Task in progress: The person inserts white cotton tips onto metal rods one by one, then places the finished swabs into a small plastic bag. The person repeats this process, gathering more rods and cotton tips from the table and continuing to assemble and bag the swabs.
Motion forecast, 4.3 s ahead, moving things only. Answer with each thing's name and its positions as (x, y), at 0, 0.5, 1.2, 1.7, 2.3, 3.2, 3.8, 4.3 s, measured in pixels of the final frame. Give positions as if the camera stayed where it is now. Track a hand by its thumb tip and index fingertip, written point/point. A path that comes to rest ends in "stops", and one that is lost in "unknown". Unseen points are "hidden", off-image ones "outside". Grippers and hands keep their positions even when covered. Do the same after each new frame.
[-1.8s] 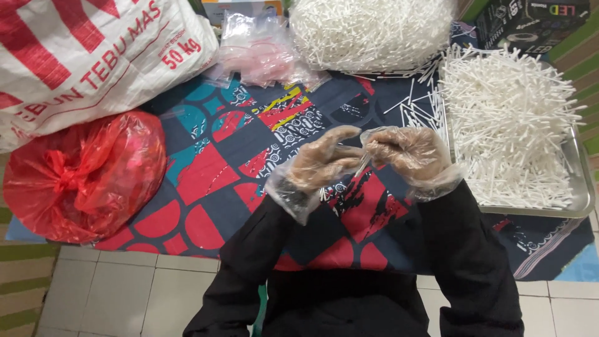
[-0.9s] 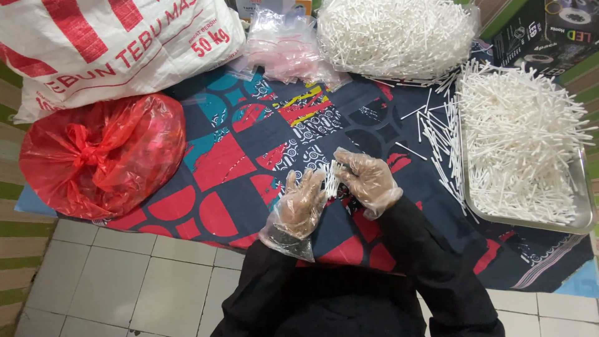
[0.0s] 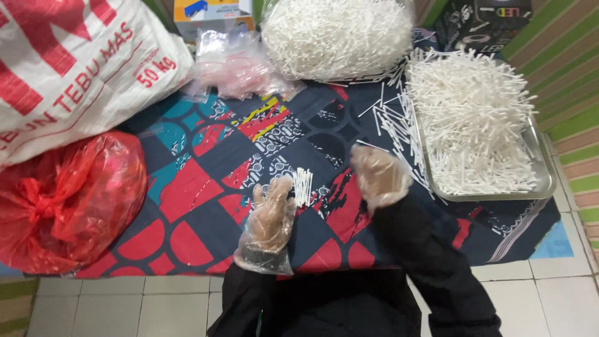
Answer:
small bunch of white cotton swabs: hidden hidden (403, 124) (362, 128) (357, 131) (373, 148) stops
left hand: (294, 204)/(290, 182) (359, 153)/(367, 150) (375, 150)/(380, 134) (370, 129)/(366, 126) (367, 133)/(360, 125) (378, 152)/(373, 142) stops
right hand: (364, 172)/(359, 158) (390, 119)/(392, 131) (406, 115)/(403, 125) (373, 138)/(369, 127) (366, 149)/(364, 136) (384, 133)/(382, 133) (388, 129)/(387, 129) (384, 134)/(380, 131)

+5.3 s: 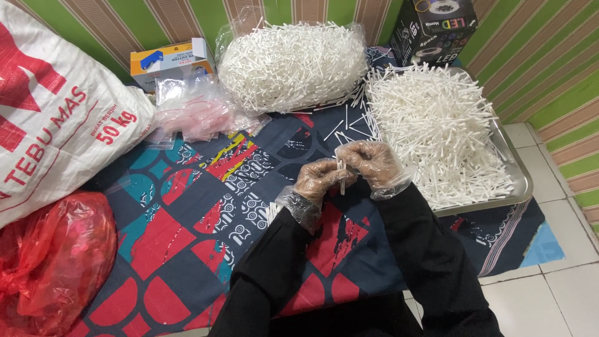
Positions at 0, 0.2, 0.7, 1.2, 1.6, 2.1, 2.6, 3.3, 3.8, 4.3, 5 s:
small bunch of white cotton swabs: (342, 174) (344, 175) (344, 176) (343, 176) (340, 174) (338, 169) (322, 157) (320, 154) (322, 153) (330, 162) (330, 164)
left hand: (348, 171)/(344, 163) (350, 174)/(347, 166) (352, 177)/(348, 169) (351, 176)/(347, 168) (349, 175)/(345, 167) (345, 169)/(343, 162) (320, 150)/(320, 144) (325, 150)/(323, 144) (325, 152)/(321, 144) (336, 163)/(328, 145) (341, 173)/(337, 149)
right hand: (341, 153)/(343, 153) (341, 153)/(342, 152) (340, 155)/(340, 154) (344, 158)/(341, 153) (339, 157)/(338, 151) (348, 152)/(350, 146) (342, 150)/(349, 145) (323, 153)/(323, 158) (328, 158)/(326, 164) (339, 152)/(338, 149) (335, 169)/(332, 162)

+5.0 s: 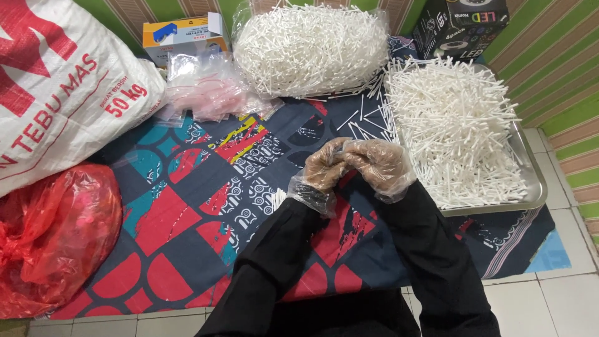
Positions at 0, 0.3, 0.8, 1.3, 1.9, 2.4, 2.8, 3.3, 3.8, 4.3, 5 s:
small bunch of white cotton swabs: (343, 154) (348, 157) (333, 168) hidden hidden hidden hidden hidden hidden hidden hidden
left hand: (353, 165)/(351, 140) (354, 167)/(355, 142) (336, 180)/(328, 140) (266, 218)/(262, 200) (275, 222)/(267, 210) (277, 224)/(270, 211) (270, 222)/(262, 212) (273, 221)/(267, 211) (268, 218)/(258, 212) (280, 224)/(270, 222) (208, 119)/(206, 114)
right hand: (349, 160)/(346, 152) (351, 160)/(350, 155) (352, 170)/(347, 157) (299, 215)/(284, 203) (294, 223)/(291, 193) (286, 226)/(282, 188) (284, 225)/(281, 182) (289, 223)/(287, 193) (287, 221)/(284, 192) (294, 199)/(294, 195) (255, 93)/(263, 90)

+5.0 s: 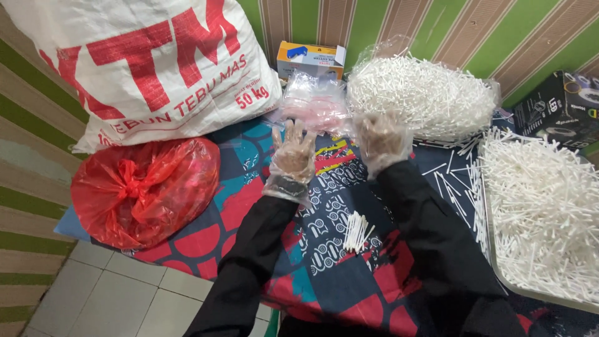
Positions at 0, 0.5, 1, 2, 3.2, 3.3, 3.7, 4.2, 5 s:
small clear zip plastic bag: hidden (314, 98) (312, 104) (341, 121) (401, 184) (403, 182) (391, 181) (399, 181) (395, 187)
left hand: (313, 137)/(312, 132) (315, 108)/(305, 98) (317, 113)/(301, 99) (333, 140)/(340, 124) (408, 180)/(409, 181) (405, 181)/(406, 177) (386, 186)/(394, 180) (392, 187)/(407, 177) (393, 187)/(396, 184)
right hand: (361, 127)/(369, 127) (319, 100)/(328, 87) (321, 106)/(326, 98) (341, 120)/(341, 121) (403, 186)/(401, 188) (404, 186)/(403, 183) (399, 198)/(393, 184) (407, 188)/(401, 183) (409, 189)/(401, 187)

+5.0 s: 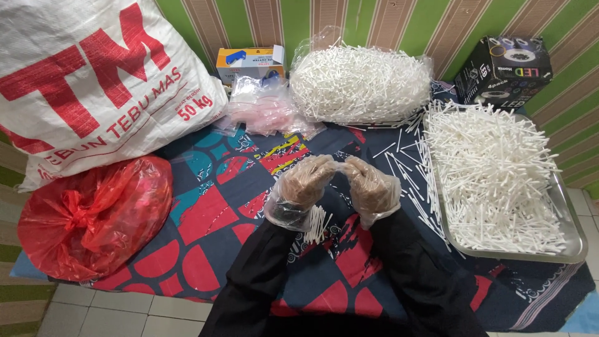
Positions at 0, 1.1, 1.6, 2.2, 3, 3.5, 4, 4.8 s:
small clear zip plastic bag: (335, 168) (309, 156) (305, 158) (300, 175) (315, 183) (322, 190) (323, 190) (334, 201)
left hand: (333, 169)/(338, 165) (317, 151)/(312, 154) (308, 150)/(301, 158) (294, 168)/(295, 168) (307, 182)/(311, 177) (314, 183)/(314, 182) (312, 189)/(317, 189) (322, 182)/(329, 188)
right hand: (346, 168)/(341, 168) (320, 219)/(344, 224) (322, 216)/(338, 212) (331, 212)/(333, 214) (343, 194)/(345, 187) (340, 198)/(343, 188) (348, 193)/(354, 191) (351, 191)/(356, 186)

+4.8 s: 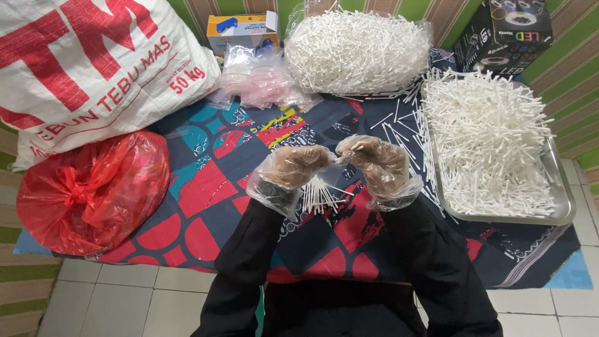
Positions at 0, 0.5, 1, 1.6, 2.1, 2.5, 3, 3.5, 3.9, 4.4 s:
small clear zip plastic bag: (328, 170) (330, 169) (333, 168) (334, 166) (333, 167) (319, 161) (317, 163) (321, 164) (325, 167) (331, 170)
few white cotton swabs: (346, 154) (337, 160) (341, 163) (338, 164) (337, 166) (321, 162) (320, 164) (325, 166) (330, 169) (335, 171)
left hand: (316, 151)/(324, 157) (327, 164)/(333, 162) (330, 171)/(330, 166) (327, 165)/(330, 165) (328, 165)/(333, 162) (315, 156)/(310, 158) (296, 156)/(302, 153) (310, 157)/(313, 160) (309, 151)/(315, 154) (320, 162)/(325, 165)
right hand: (346, 158)/(351, 152) (341, 155)/(345, 153) (346, 155)/(346, 148) (354, 171)/(345, 158) (344, 163)/(344, 154) (331, 199)/(332, 180) (336, 179)/(335, 184) (346, 168)/(347, 156) (352, 167)/(356, 163) (363, 155)/(367, 152)

